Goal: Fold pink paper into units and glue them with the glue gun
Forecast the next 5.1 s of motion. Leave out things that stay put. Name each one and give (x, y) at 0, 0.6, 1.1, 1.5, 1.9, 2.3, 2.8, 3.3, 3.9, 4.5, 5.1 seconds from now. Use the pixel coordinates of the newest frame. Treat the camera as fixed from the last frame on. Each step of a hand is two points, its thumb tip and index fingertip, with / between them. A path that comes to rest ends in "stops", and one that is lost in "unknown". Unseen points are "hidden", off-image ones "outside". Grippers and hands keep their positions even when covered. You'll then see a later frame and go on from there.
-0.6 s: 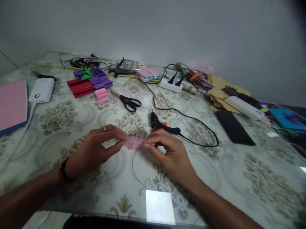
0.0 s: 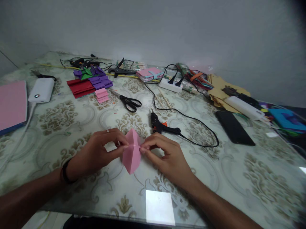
pink paper sheet with creases: (132, 151) (132, 157) (134, 159) (135, 157) (136, 161) (136, 156) (135, 160) (137, 161) (133, 166) (130, 152) (132, 153)
left hand: (127, 146)/(126, 149) (128, 150)/(130, 154) (129, 155)/(132, 159) (131, 156)/(134, 162) (133, 157)/(133, 162) (132, 155)/(137, 159) (134, 157)/(133, 163) (133, 158)/(134, 161) (127, 159)/(126, 163) (126, 138)/(121, 144) (129, 139)/(127, 145)
right hand: (142, 147)/(142, 152) (139, 153)/(139, 156) (138, 156)/(138, 162) (139, 159)/(138, 164) (139, 159)/(138, 164) (141, 156)/(139, 163) (139, 159)/(138, 163) (139, 158)/(139, 162) (139, 156)/(138, 161) (138, 152)/(142, 133) (140, 159)/(131, 141)

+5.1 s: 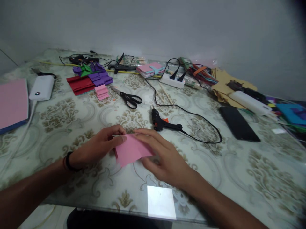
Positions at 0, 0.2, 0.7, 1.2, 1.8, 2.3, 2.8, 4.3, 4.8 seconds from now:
pink paper sheet with creases: (131, 149) (136, 143) (138, 138) (139, 142) (136, 146) (134, 149) (137, 152) (134, 148) (134, 142)
left hand: (129, 135)/(127, 142) (132, 146)/(133, 135) (128, 141)/(133, 132) (125, 143)/(132, 138) (129, 140)/(127, 146) (128, 143)/(133, 135) (123, 140)/(133, 138) (128, 147)/(133, 142) (128, 144)/(130, 138)
right hand: (140, 156)/(131, 137) (150, 141)/(138, 137) (153, 132)/(148, 128) (154, 137)/(150, 135) (145, 138)/(145, 141) (143, 142)/(146, 147) (149, 138)/(142, 136) (143, 144)/(140, 141) (140, 144)/(138, 138)

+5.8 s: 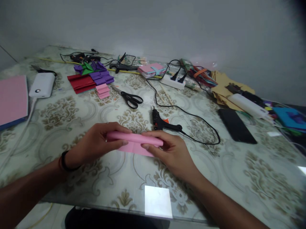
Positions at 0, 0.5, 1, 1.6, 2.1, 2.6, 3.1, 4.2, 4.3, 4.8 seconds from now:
pink paper sheet with creases: (134, 142) (136, 147) (143, 155) (147, 167) (143, 171) (141, 175) (140, 181) (137, 185) (137, 186) (135, 184)
left hand: (126, 140)/(129, 135) (126, 146)/(131, 142) (134, 151)/(136, 157) (136, 164)/(138, 169) (136, 161)/(138, 158) (137, 165)/(137, 168) (139, 175)/(140, 173) (137, 173)/(136, 177) (139, 170)/(135, 175) (134, 173)/(129, 174)
right hand: (142, 145)/(141, 135) (140, 150)/(140, 137) (140, 164)/(140, 149) (140, 166)/(149, 164) (135, 170)/(147, 167) (137, 171)/(145, 168) (135, 179)/(146, 170) (134, 179)/(143, 173) (134, 179)/(143, 173) (129, 175)/(143, 178)

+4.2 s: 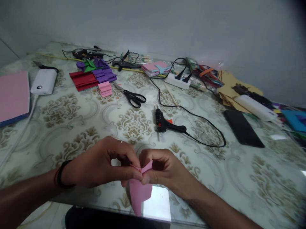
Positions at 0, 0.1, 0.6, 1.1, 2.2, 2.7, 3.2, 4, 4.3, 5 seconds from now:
pink paper sheet with creases: (141, 188) (141, 189) (138, 187) (137, 187) (143, 166) (129, 165) (126, 160) (128, 153) stops
left hand: (141, 175)/(139, 179) (143, 173)/(139, 177) (137, 175)/(131, 176) (141, 172)/(136, 175) (145, 179)/(150, 145) (128, 156)/(135, 156) (124, 149)/(127, 150) (123, 169)/(131, 162) (122, 167)/(134, 160) (118, 159)/(129, 158)
right hand: (138, 182)/(146, 175) (138, 183)/(146, 175) (132, 177)/(147, 180) (132, 175)/(147, 179) (143, 155)/(155, 164) (138, 155)/(136, 137) (135, 153)/(131, 149) (142, 167)/(135, 155) (145, 167)/(136, 156) (152, 171)/(139, 162)

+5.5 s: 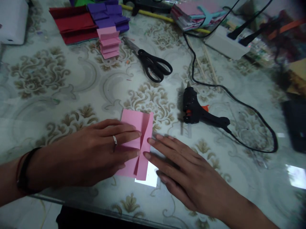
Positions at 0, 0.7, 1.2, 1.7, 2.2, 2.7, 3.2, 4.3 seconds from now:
left hand: (122, 158)/(137, 155) (119, 163)/(135, 161) (121, 161)/(133, 155) (122, 160)/(139, 152) (120, 158)/(140, 151) (131, 166)/(132, 159) (132, 161)/(144, 148) (130, 160)/(145, 143)
right hand: (162, 171)/(144, 156) (158, 182)/(143, 161) (154, 185)/(139, 158) (152, 183)/(138, 156) (155, 168)/(144, 141) (149, 152)/(139, 133) (143, 151)/(140, 128) (141, 165)/(140, 129)

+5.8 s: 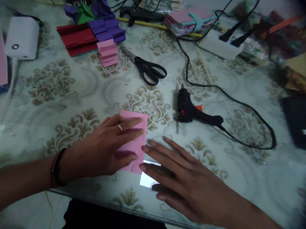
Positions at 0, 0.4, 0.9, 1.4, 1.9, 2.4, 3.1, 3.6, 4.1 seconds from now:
left hand: (134, 153)/(143, 137) (132, 153)/(144, 132) (133, 151)/(144, 127) (132, 150)/(145, 125) (134, 149)/(145, 123) (134, 150)/(146, 122) (133, 152)/(140, 134) stops
right hand: (155, 189)/(141, 170) (154, 190)/(140, 169) (153, 193)/(138, 169) (151, 198)/(135, 170) (149, 204)/(131, 177) (149, 192)/(136, 172) (145, 172)/(133, 153) (141, 176)/(134, 155) (145, 164)/(141, 143)

